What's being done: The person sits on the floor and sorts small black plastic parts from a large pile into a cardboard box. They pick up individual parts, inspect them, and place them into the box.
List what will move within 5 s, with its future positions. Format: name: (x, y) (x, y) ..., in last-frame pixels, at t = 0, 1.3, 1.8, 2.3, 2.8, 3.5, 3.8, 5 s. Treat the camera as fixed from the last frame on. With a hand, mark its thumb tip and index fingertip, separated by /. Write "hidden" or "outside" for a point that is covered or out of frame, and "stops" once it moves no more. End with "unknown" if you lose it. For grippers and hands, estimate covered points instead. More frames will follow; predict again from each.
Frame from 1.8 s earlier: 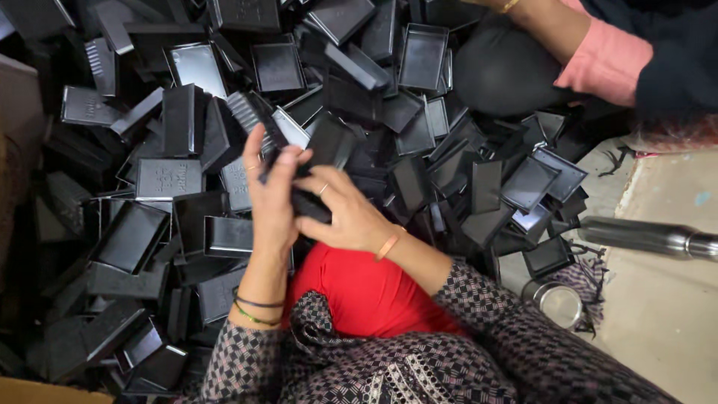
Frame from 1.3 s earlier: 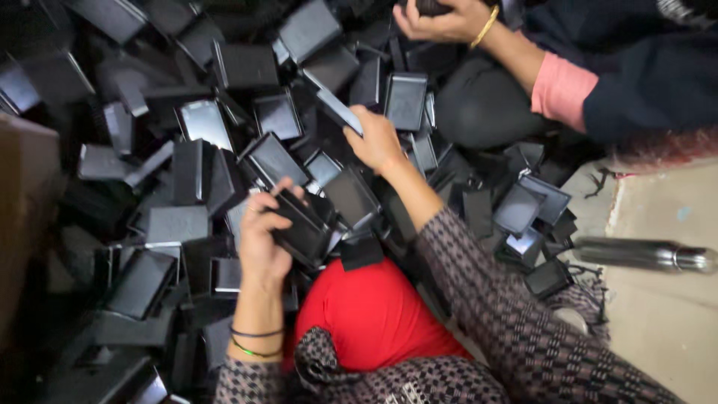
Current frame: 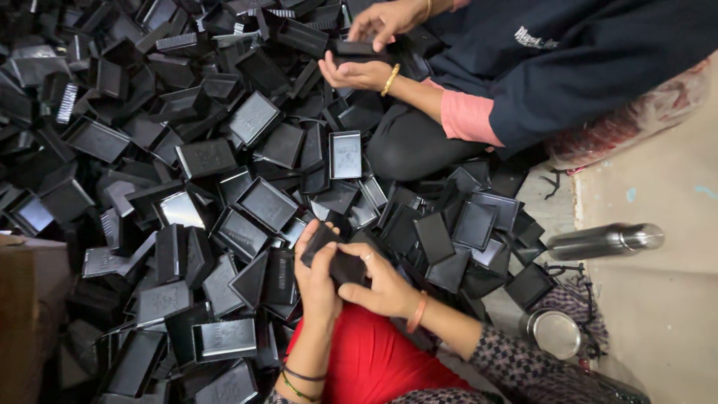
black ribbed plastic case half: (321, 247) (277, 273) (277, 273) (277, 273) hidden hidden hidden hidden
black plastic tray: (346, 267) (322, 268) (322, 268) (322, 268) (328, 255) (328, 262) hidden hidden
right hand: (348, 285)/(346, 245) (323, 333)/(315, 304) (329, 328)/(321, 306) (329, 327)/(318, 308) (329, 327)/(318, 311) (327, 328)/(315, 313) (329, 325)/(317, 313) outside/(260, 402)

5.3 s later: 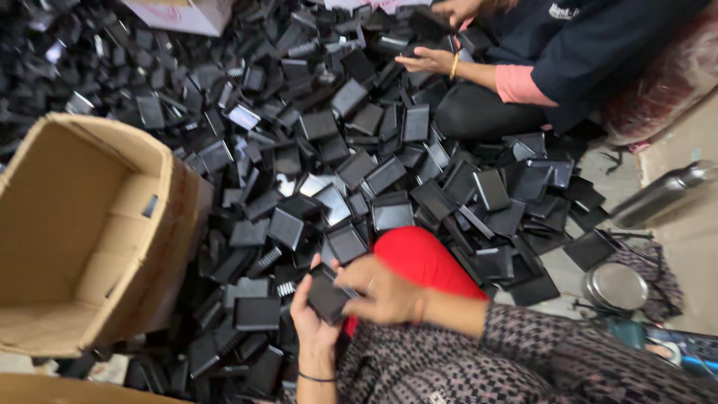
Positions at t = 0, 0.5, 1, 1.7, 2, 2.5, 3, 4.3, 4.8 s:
black plastic case: (326, 296) (372, 301) (393, 327) (369, 375) (380, 366) (350, 357) (315, 332) (327, 347) (119, 176)
left hand: (307, 278)/(319, 256) (362, 278)/(364, 261) (358, 300)/(375, 291) (342, 342)/(356, 341) (357, 335)/(367, 336) (300, 345)/(331, 328) (280, 364)/(280, 338) (289, 350)/(299, 355) (227, 341)/(241, 331)
right hand: (353, 298)/(345, 275) (448, 139)/(455, 105) unknown

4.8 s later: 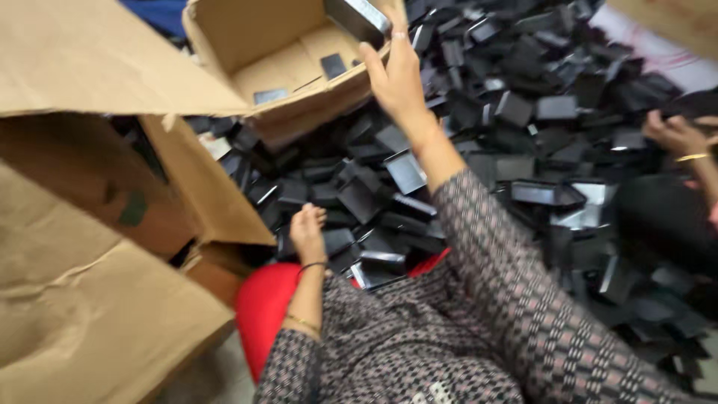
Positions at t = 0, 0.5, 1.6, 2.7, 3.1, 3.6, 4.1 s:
black plastic case: (359, 16) (297, 75) stops
black plastic case: hidden (371, 191) (377, 229) (373, 255) (313, 63) (277, 97) (277, 97)
left hand: (305, 201)/(315, 203) (334, 205)/(338, 201) (347, 220)/(357, 216) (365, 245)/(363, 243) (323, 79)/(292, 69) (293, 184)/(288, 183) (294, 181)/(295, 179)
right hand: (369, 58)/(385, 29) (355, 212)/(360, 178) (375, 250)/(389, 212) (393, 262)/(388, 250) (390, 198)/(395, 179) (318, 153)/(310, 145) (313, 168)/(314, 164)

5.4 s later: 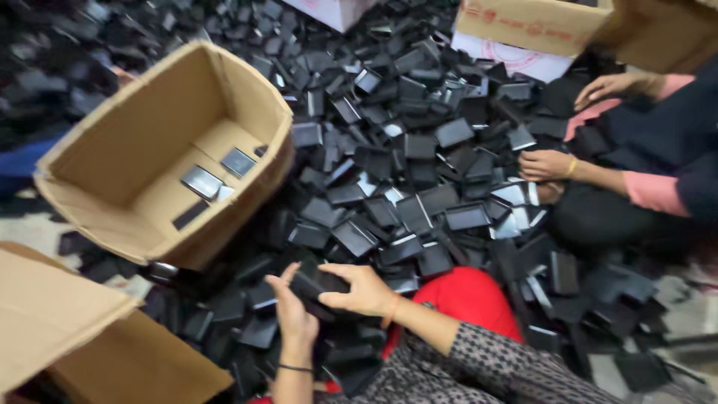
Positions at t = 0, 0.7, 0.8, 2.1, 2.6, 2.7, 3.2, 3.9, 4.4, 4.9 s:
black plastic case: (317, 285) (297, 304) (303, 296) (193, 218) stops
black plastic case: hidden hidden hidden (279, 294) (303, 296) (282, 300) (312, 295) (298, 298) (276, 230) (208, 151)
left hand: (273, 279)/(301, 265) (285, 293)/(274, 272) (287, 287)/(279, 269) (259, 284)/(246, 278) (277, 281)/(279, 262) (252, 281)/(259, 266) (267, 275)/(297, 257) (257, 284)/(287, 279) (236, 287)/(263, 273) (252, 274)/(281, 268)
right hand: (325, 301)/(322, 266) (319, 302)/(313, 286) (323, 297)/(318, 281) (353, 170)/(343, 156) (321, 267)/(318, 257) (333, 232)/(322, 212) (331, 252)/(334, 225) (318, 316)/(305, 287) (294, 248)/(296, 220) (334, 250)/(337, 237)

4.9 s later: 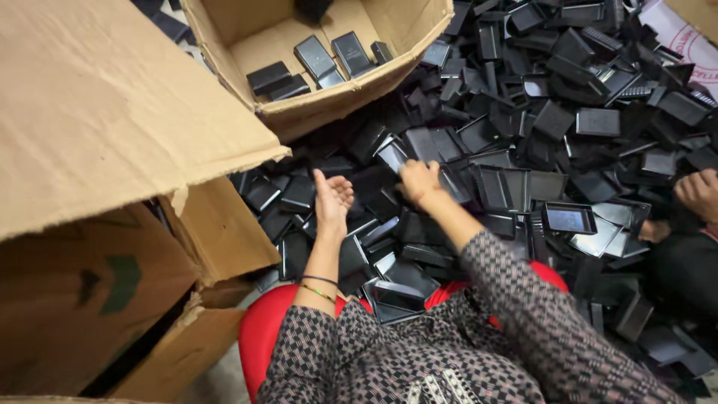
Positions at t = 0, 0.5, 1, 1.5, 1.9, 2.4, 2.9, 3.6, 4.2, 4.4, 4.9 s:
black plastic case: hidden (322, 195) (340, 219) (362, 189) (358, 201) (364, 200) (420, 105) (308, 62) stops
left hand: (316, 171)/(342, 178) (321, 175)/(305, 163) (333, 180)/(342, 186) (327, 182)/(343, 176) (335, 181)/(341, 170) (356, 185)/(352, 172) (302, 173)/(320, 168) (357, 179)/(344, 168) (318, 169)/(350, 164) (331, 171)/(359, 172) (313, 173)/(340, 182)
right hand: (396, 185)/(403, 173) (361, 187)/(360, 171) (369, 187)/(376, 189) (365, 216)/(373, 193) (355, 228)/(361, 200) (373, 214)/(376, 197) (418, 130)/(436, 109) (376, 190)/(376, 183) (393, 175)/(404, 145) (372, 197)/(369, 173) (365, 219)/(368, 196)

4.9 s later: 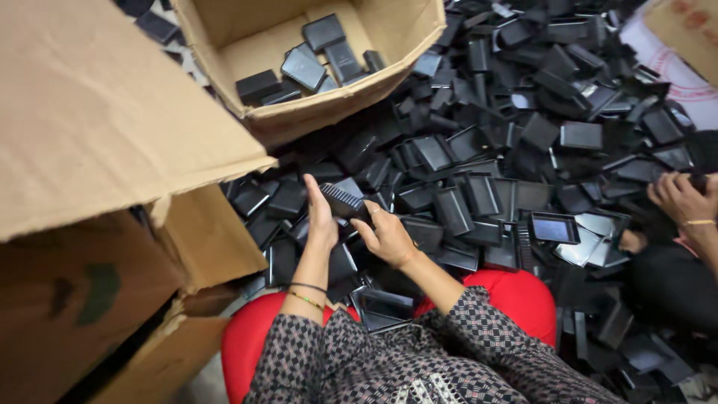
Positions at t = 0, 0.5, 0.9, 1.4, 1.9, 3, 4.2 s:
black plastic case: (346, 204) (368, 41) (298, 72) stops
black plastic case: hidden hidden hidden (423, 158) (341, 209) (354, 194) (352, 217)
left hand: (303, 178)/(330, 188) (280, 181)/(314, 180) (298, 180)/(324, 184) (326, 179)/(334, 187) (323, 182)/(346, 173) (318, 182)/(334, 180) (338, 186)/(338, 197)
right hand: (354, 226)/(358, 202) (374, 90)/(391, 59) (410, 154)/(432, 128) (415, 174)/(435, 152) (362, 199)/(352, 201) (354, 216)/(361, 189) (364, 218)/(363, 208)

